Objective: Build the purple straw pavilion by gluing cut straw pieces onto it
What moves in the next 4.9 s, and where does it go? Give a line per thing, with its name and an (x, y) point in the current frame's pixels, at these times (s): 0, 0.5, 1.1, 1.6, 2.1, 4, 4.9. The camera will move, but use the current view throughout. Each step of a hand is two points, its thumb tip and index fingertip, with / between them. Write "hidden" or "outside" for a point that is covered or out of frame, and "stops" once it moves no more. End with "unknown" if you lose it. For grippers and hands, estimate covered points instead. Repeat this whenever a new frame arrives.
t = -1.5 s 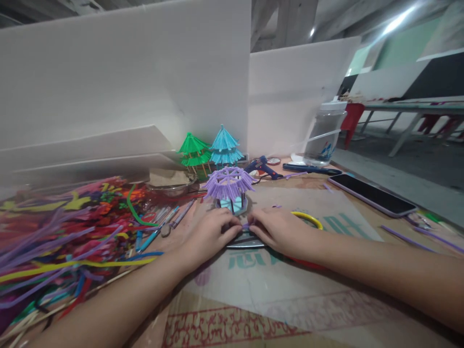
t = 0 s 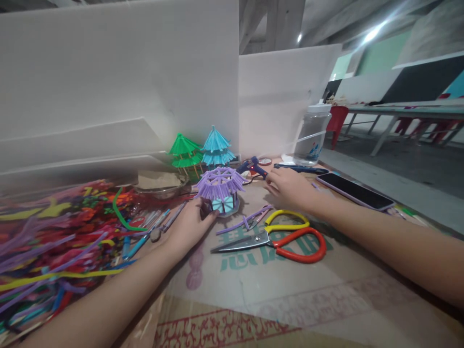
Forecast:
blue hot glue gun: (253, 166) (252, 166) (270, 156) (280, 197) (273, 202) (270, 202) (269, 203)
left hand: (216, 211)/(211, 211) (215, 207)/(209, 198) (211, 208)/(210, 204) (210, 207)/(208, 205) (209, 208)/(209, 192) stops
right hand: (266, 185)/(267, 185) (254, 176)/(257, 167) (261, 165)/(260, 170) (263, 206)/(267, 205) (258, 212)/(269, 209) (256, 211)/(265, 208) (256, 214)/(260, 211)

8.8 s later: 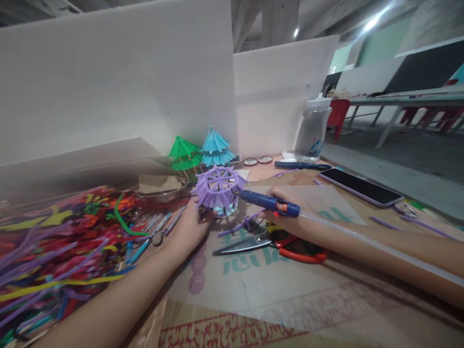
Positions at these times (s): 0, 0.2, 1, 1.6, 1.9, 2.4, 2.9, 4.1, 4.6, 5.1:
blue hot glue gun: (269, 203) (269, 203) (269, 201) (266, 203) (275, 165) (249, 159) (253, 165) stops
left hand: (214, 209)/(211, 196) (213, 210)/(210, 197) (214, 211)/(210, 198) (215, 211)/(211, 202) (216, 210)/(214, 201) (216, 211)/(214, 203) (216, 210)/(214, 203) (215, 212)/(211, 204) (217, 215)/(214, 206) (219, 214)/(215, 201)
right hand: (257, 213)/(268, 209) (257, 213)/(268, 210) (258, 210)/(269, 208) (258, 212)/(269, 210) (272, 174)/(271, 188) (252, 169)/(256, 169) (270, 173)/(272, 176) (241, 197)/(248, 200) (240, 195)/(251, 201) (244, 192)/(248, 200)

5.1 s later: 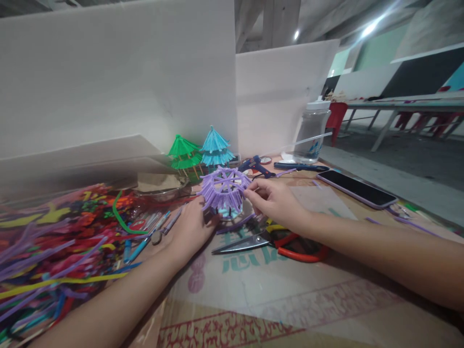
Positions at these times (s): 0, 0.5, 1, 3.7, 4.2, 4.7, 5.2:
purple straw pavilion: (225, 190) (225, 191) (222, 190) (225, 194) (227, 195) (229, 198) (233, 200)
right hand: (244, 192)/(248, 199) (243, 198)/(248, 205) (238, 209)/(239, 211) (247, 209)/(230, 196) (247, 208)/(231, 196) (251, 194)/(241, 188) (251, 199)/(246, 204)

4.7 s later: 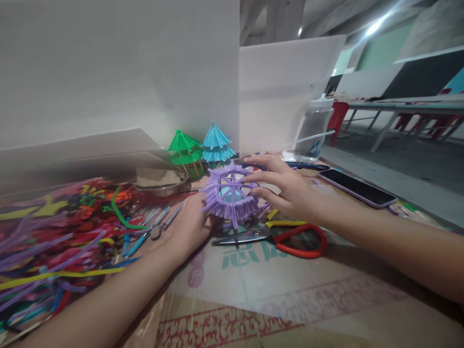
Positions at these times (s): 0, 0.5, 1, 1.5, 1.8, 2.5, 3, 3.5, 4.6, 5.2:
purple straw pavilion: (231, 194) (234, 196) (233, 194) (228, 191) (227, 192) (228, 192) (228, 191) (227, 191) (224, 191) (223, 189)
right hand: (252, 191)/(242, 184) (252, 195)/(247, 200) (261, 183)/(259, 190) (264, 180)/(259, 182) (258, 191)/(250, 187) (259, 179)/(261, 183) (267, 170)/(263, 164) (276, 159)/(281, 166) (272, 164)/(264, 158) (267, 177)/(267, 173)

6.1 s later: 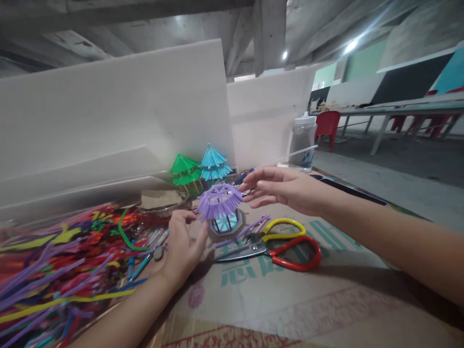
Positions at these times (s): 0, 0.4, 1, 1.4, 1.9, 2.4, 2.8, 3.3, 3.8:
left hand: (204, 223)/(196, 218) (230, 239)/(224, 219) (226, 237)/(230, 233) (235, 247)/(235, 252) (235, 243)/(239, 248) (255, 274)/(249, 234) (241, 252)/(243, 264) (240, 246)/(245, 247) (237, 239)/(245, 250)
right hand: (254, 186)/(248, 184) (247, 213)/(235, 206) (245, 248)/(221, 223) (239, 249)/(227, 230) (240, 242)/(237, 243) (242, 261)/(240, 268) (255, 205)/(255, 211) (238, 235)/(247, 238) (237, 225)/(234, 240)

